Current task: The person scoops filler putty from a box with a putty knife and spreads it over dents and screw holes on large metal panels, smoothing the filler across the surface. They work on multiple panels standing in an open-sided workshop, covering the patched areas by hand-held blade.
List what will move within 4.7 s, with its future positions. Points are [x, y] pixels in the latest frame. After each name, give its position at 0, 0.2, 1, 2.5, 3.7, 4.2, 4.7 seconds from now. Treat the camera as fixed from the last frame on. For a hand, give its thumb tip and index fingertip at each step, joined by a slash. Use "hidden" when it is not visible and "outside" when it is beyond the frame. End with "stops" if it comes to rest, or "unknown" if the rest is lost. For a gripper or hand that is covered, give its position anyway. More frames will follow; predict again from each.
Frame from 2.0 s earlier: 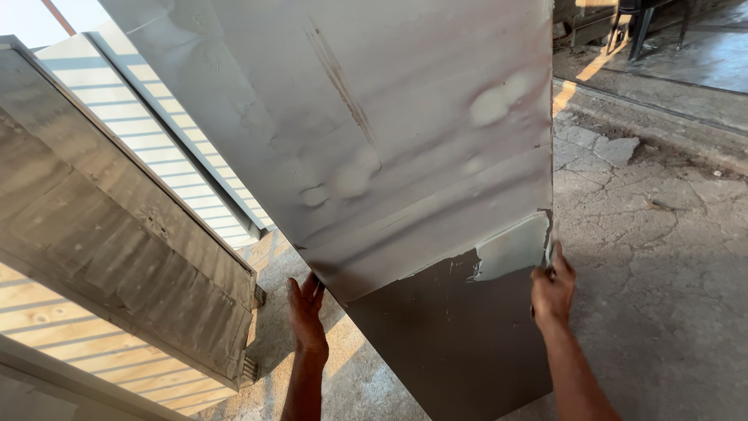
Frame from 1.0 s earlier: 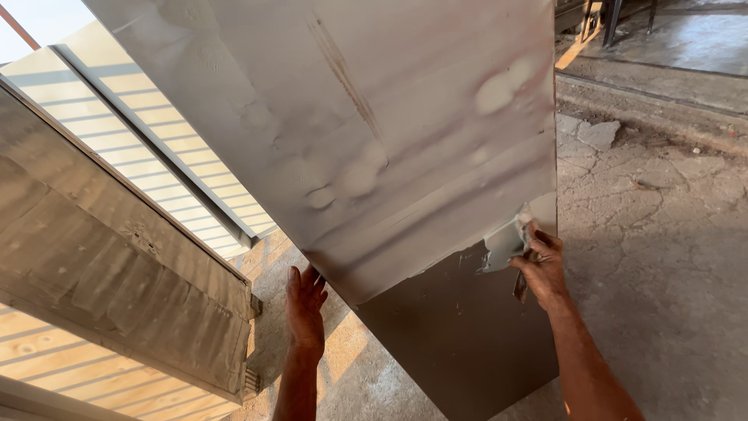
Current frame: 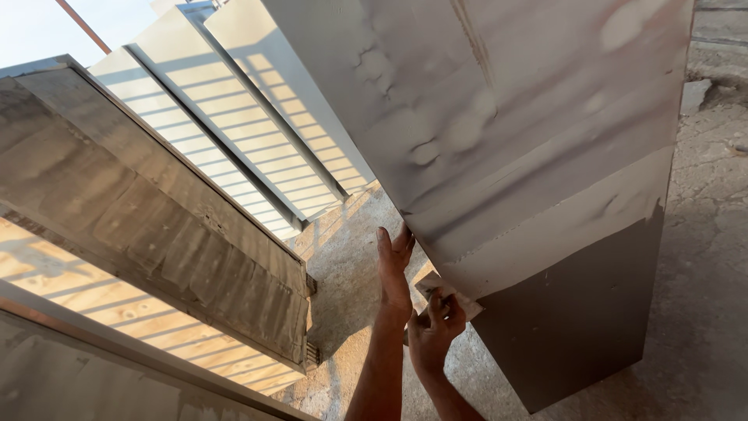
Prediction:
flat metal putty blades: [446, 295] [484, 318] [654, 163] [615, 260] [636, 244] [513, 301] [471, 350]
left hand: [383, 233]/[405, 224] [373, 240]/[405, 229] [380, 232]/[406, 225] [427, 310]/[438, 293] [415, 314]/[446, 306] [414, 305]/[453, 309] [399, 294]/[425, 277]
right hand: [412, 313]/[436, 288] [471, 342]/[482, 309] [641, 186]/[643, 164] [616, 292]/[611, 268] [617, 262]/[622, 243] [484, 316]/[511, 291] [456, 368]/[464, 343]

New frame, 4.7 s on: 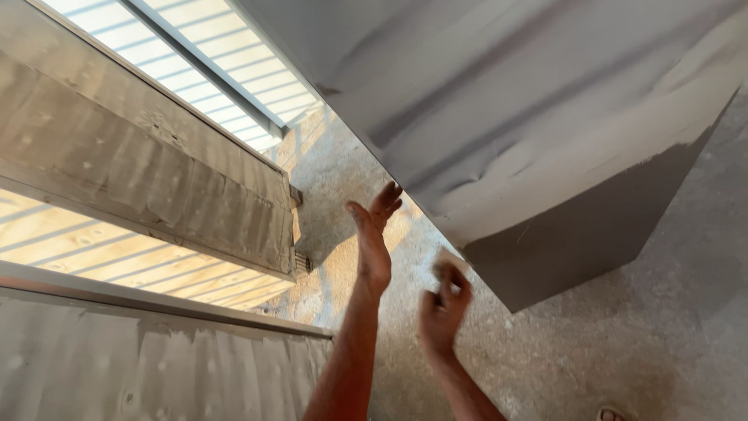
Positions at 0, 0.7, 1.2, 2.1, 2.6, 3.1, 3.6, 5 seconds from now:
flat metal putty blades: [450, 267] outside [658, 117] [500, 271] [634, 181] [622, 208] [700, 146] [456, 254]
left hand: [349, 210]/[392, 184] [365, 226]/[409, 198] [368, 216]/[407, 198] [378, 236]/[415, 209] [452, 256]/[450, 232] [465, 250]/[445, 228] [481, 256]/[459, 240] [478, 263]/[470, 253]
right hand: [431, 287]/[442, 260] [725, 115]/outside [641, 160]/[653, 118] [495, 300]/[496, 267] [623, 212]/[620, 198] [607, 235]/[611, 210] [676, 174]/[675, 152] [416, 268]/[441, 241]

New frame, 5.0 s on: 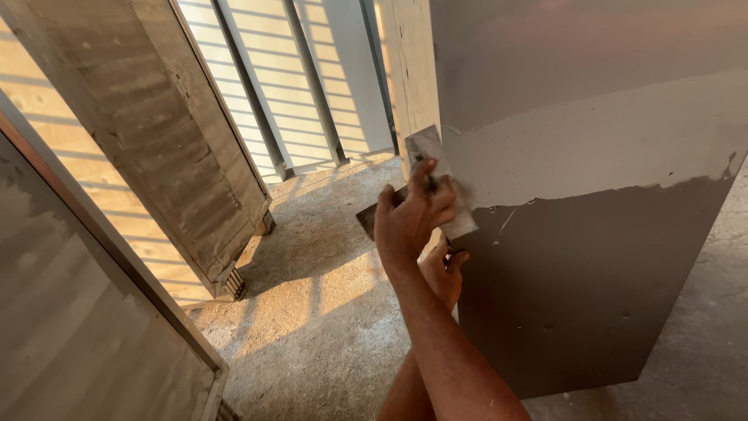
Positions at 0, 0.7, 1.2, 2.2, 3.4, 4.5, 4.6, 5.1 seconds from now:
flat metal putty blades: [441, 181] [605, 230] [467, 159] [516, 153] [678, 220] [725, 197] [718, 191] [584, 214]
left hand: [455, 259]/[448, 244] [474, 241]/[450, 223] [472, 237]/[454, 224] [464, 238]/[441, 222] [472, 257]/[445, 235] [462, 267]/[448, 254] [462, 267]/[447, 254] [451, 297]/[446, 254]
right hand: [383, 188]/[428, 155] [595, 269]/[605, 221] [513, 203]/[468, 196] [561, 195]/[519, 189] [678, 264]/[662, 237] [707, 220]/[719, 189] [695, 215]/[701, 193] [545, 234]/[581, 208]

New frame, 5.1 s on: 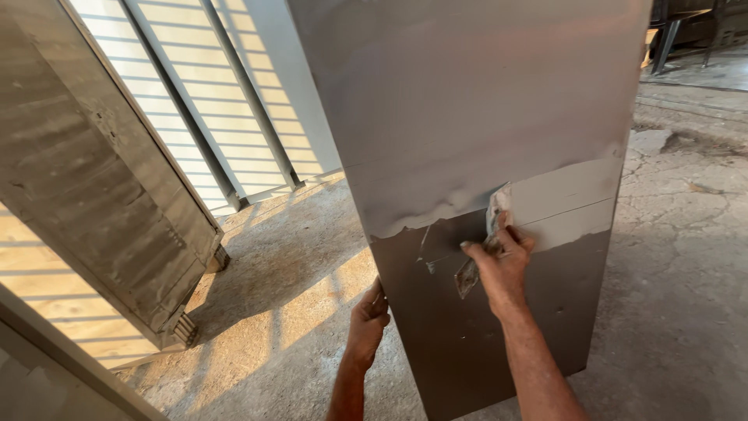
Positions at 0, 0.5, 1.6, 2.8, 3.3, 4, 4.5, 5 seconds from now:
flat metal putty blades: [499, 222] [400, 260] [475, 250] [525, 216] [676, 191] [560, 315] [596, 278] [592, 254]
left hand: [389, 319]/[381, 276] [391, 344]/[398, 318] [408, 309]/[395, 290] [403, 316]/[387, 297] [399, 313]/[384, 294] [399, 316]/[385, 299] [358, 260]/[356, 254] [352, 245]/[359, 241]
right hand: [467, 245]/[497, 216] [345, 272]/[391, 249] [493, 304]/[457, 287] [557, 250]/[525, 243] [687, 219]/[652, 212] [550, 349]/[543, 319] [587, 302]/[590, 272] [566, 278]/[575, 262]

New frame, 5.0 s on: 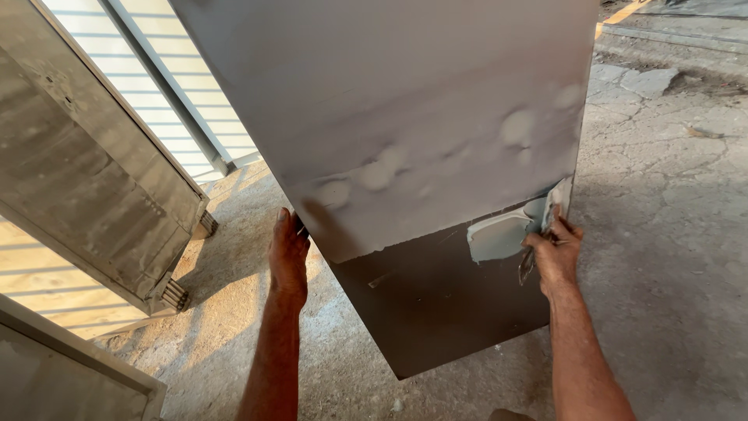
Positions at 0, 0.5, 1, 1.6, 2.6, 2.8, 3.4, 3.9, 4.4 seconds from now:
flat metal putty blades: [554, 210] [428, 254] [347, 287] [543, 256] [383, 259] [333, 278] [475, 310] [517, 273] [552, 274]
left hand: [280, 214]/[301, 207] [265, 212]/[297, 209] [266, 213]/[286, 207] [265, 219]/[307, 213] [259, 210]/[310, 213] [258, 208]/[312, 212] [289, 270]/[326, 258] [305, 298]/[335, 286] [302, 297]/[332, 282]
right hand: [526, 237]/[537, 220] [400, 281]/[425, 250] [297, 301]/[331, 276] [523, 275]/[546, 244] [372, 292]/[380, 267] [325, 313]/[334, 280] [472, 350]/[463, 321] [502, 300]/[497, 281] [538, 297]/[561, 271]

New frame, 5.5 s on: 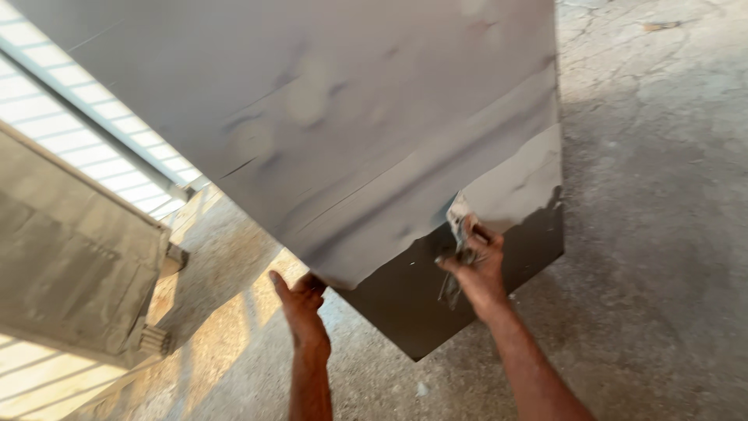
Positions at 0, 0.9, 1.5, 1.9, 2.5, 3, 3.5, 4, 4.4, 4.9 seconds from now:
flat metal putty blades: [464, 225] [396, 333] [571, 147] [501, 193] [341, 297] [539, 253] [561, 209] [485, 263] [421, 302] [381, 333]
left hand: [273, 278]/[313, 272] [247, 280]/[308, 261] [252, 282]/[300, 259] [251, 266]/[305, 259] [237, 260]/[310, 254] [309, 326]/[347, 297] [317, 325]/[345, 306] [312, 328]/[349, 309] [309, 324]/[351, 303] [267, 352]/[315, 311]
right hand: [441, 261]/[458, 224] [381, 361]/[394, 320] [559, 174]/[566, 143] [495, 225]/[493, 214] [334, 339]/[341, 308] [529, 282]/[540, 246] [553, 230]/[557, 212] [462, 283]/[481, 271] [389, 324]/[415, 299] [340, 355]/[373, 328]

